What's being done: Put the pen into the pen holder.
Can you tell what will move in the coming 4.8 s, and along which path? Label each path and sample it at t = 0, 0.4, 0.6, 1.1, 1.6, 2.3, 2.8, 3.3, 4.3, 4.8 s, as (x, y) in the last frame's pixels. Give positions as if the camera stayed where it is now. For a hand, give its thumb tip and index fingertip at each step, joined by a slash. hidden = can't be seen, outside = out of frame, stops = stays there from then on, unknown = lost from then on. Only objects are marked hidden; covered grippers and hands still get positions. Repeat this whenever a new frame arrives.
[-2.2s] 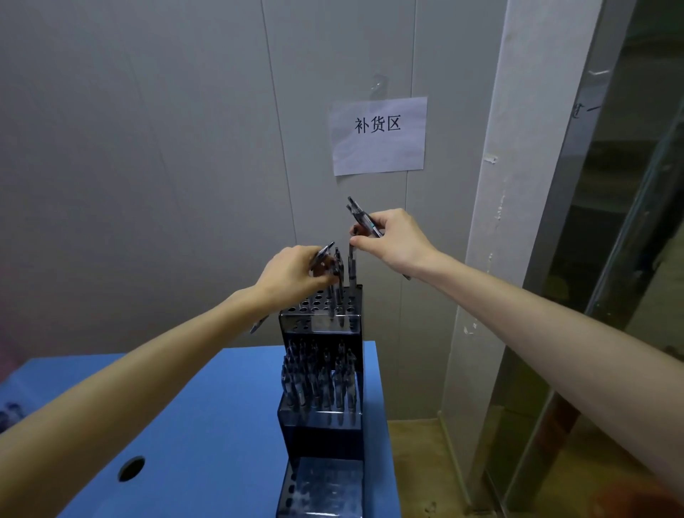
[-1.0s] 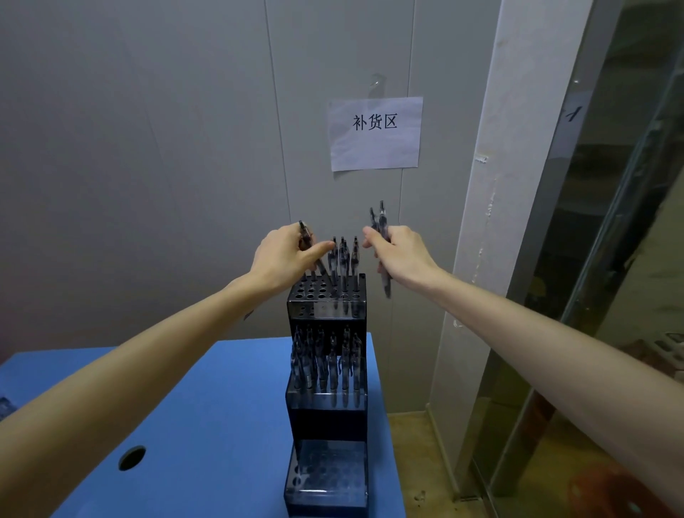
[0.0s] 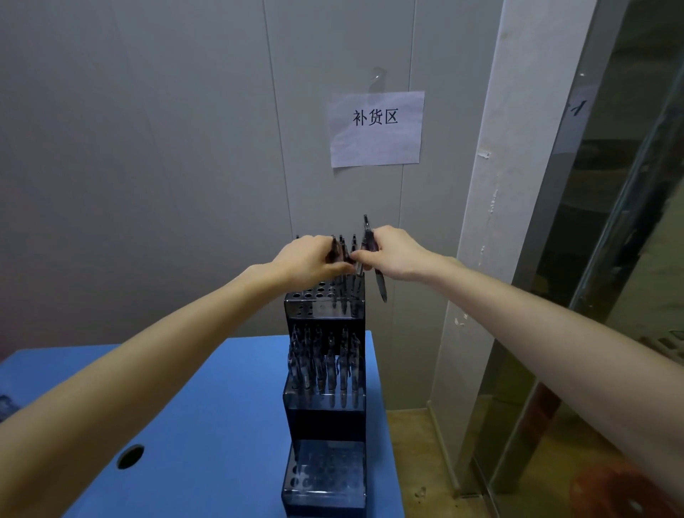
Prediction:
bunch of black pens: (331, 262) (293, 282) (286, 292) (304, 266) (279, 284) (304, 252) (305, 258) stops
bunch of black pens: (373, 256) (370, 270) (369, 265) (371, 270) (378, 256) (349, 240) (336, 253) (332, 260) hidden hidden
left hand: (355, 268)/(333, 264) (355, 280)/(342, 274) (348, 277)/(330, 278) (349, 279)/(338, 277) (310, 252)/(309, 260) (300, 222)/(313, 207) (309, 238)/(323, 221) (321, 235)/(326, 234) (313, 280)/(303, 231) (311, 288)/(298, 270)
right hand: (352, 253)/(367, 261) (349, 271)/(363, 256) (347, 266)/(360, 259) (354, 275)/(371, 269) (363, 258)/(367, 255) (334, 216)/(337, 231) (323, 234)/(330, 234) (324, 255)/(332, 247) (335, 264)/(339, 232) (334, 264)/(337, 226)

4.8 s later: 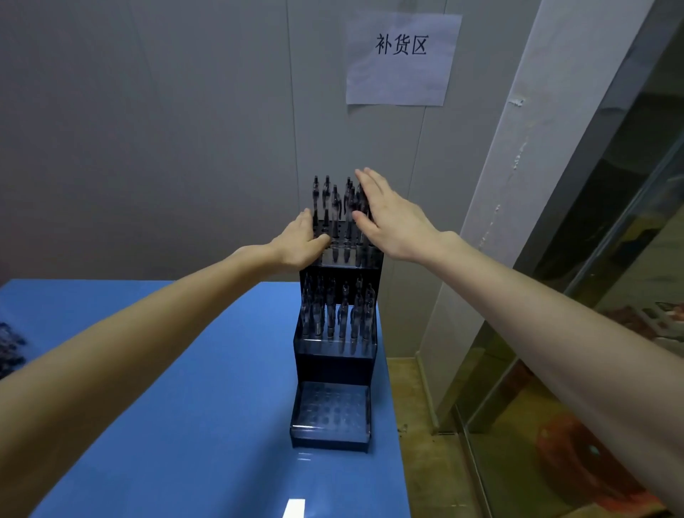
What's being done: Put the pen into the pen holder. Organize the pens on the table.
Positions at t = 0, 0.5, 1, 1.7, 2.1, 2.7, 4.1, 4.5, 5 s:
bunch of black pens: hidden hidden hidden hidden hidden outside (2, 334) outside outside
left hand: (326, 235)/(310, 215) (332, 239)/(299, 212) (276, 299)/(251, 247) outside outside outside outside outside outside
right hand: (355, 209)/(360, 167) (354, 216)/(369, 166) (347, 272)/(367, 213) (22, 379)/(45, 312) outside outside outside/(11, 335) stops

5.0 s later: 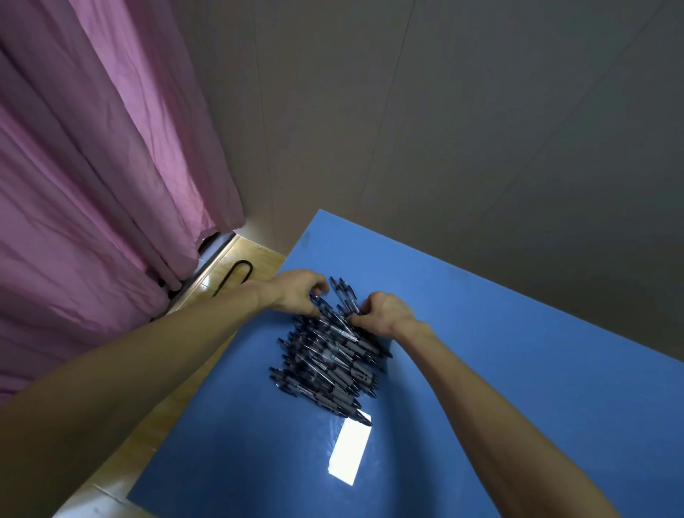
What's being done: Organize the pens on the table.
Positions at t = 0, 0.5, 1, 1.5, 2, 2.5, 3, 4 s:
bunch of black pens: (333, 317) (341, 315) (350, 315) (357, 325) (375, 322) (374, 323) (379, 322) (394, 321)
bunch of black pens: (353, 305) (367, 303) (370, 306) (380, 315) (405, 321) (403, 322) (408, 337) (425, 340)
left hand: (319, 311)/(326, 290) (333, 308)/(337, 292) (349, 315)/(346, 299) (347, 321)/(356, 307) (355, 304)/(374, 292) (379, 302)/(366, 273) (377, 311)/(374, 285) (406, 315)/(385, 290)
right hand: (350, 316)/(371, 321) (368, 308)/(381, 308) (365, 312)/(379, 305) (378, 321)/(393, 320) (398, 322)/(422, 330) (391, 307)/(404, 268) (400, 319)/(405, 296) (424, 324)/(437, 330)

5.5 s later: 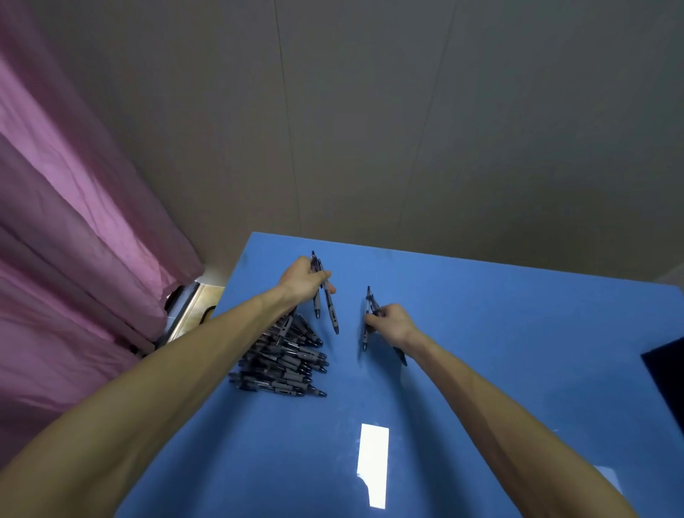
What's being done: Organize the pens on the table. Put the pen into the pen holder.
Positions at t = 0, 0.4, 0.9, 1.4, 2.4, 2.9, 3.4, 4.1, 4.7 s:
bunch of black pens: (320, 290) (335, 312) (509, 508) outside outside outside outside outside outside
bunch of black pens: (375, 321) (398, 346) outside outside outside outside outside outside outside
left hand: (327, 272)/(327, 285) (347, 285)/(345, 304) (565, 465)/(516, 480) outside outside outside outside outside outside
right hand: (367, 321)/(377, 331) (378, 340)/(395, 351) outside outside outside outside outside outside outside

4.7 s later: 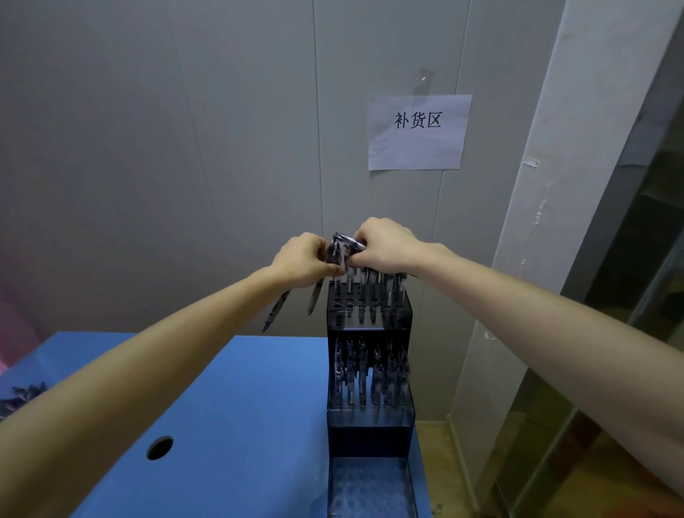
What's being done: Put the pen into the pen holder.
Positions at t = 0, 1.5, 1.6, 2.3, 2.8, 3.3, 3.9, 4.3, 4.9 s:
bunch of black pens: (318, 276) (296, 262) (295, 262) (313, 272) (294, 278) (328, 269) (337, 271) (338, 274) hidden
bunch of black pens: (363, 252) (376, 243) (375, 241) (373, 250) (376, 241) (370, 261) (363, 264) (363, 266) (357, 260)
left hand: (344, 271)/(325, 268) (345, 232)/(333, 237) (346, 232)/(334, 237) (343, 252)/(329, 234) (312, 231)/(327, 215) (318, 236)/(341, 202) (324, 244)/(349, 206) (330, 246)/(350, 218) (335, 272)/(360, 222)
right hand: (353, 260)/(366, 262) (347, 248)/(371, 254) (348, 249)/(372, 250) (347, 257)/(369, 261) (361, 223)/(365, 252) (352, 246)/(368, 262) (350, 266)/(357, 261) (346, 271)/(358, 241) (357, 263)/(353, 255)

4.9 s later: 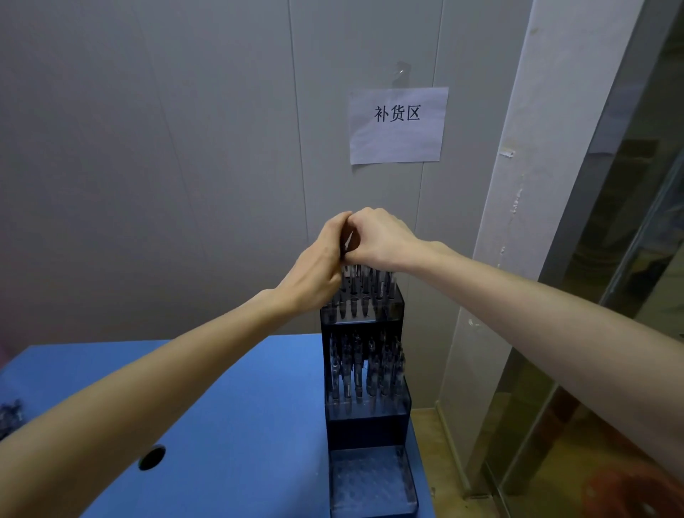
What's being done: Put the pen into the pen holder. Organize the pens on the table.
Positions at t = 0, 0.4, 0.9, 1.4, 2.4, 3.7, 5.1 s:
left hand: (327, 267)/(349, 216) (329, 261)/(342, 209) (334, 262)/(319, 220) (336, 284)/(320, 244) outside/(119, 477) outside outside
right hand: (348, 256)/(344, 249) (345, 257)/(339, 231) (338, 267)/(339, 233) (342, 268)/(340, 231) (292, 508)/(298, 409) outside outside/(10, 406)

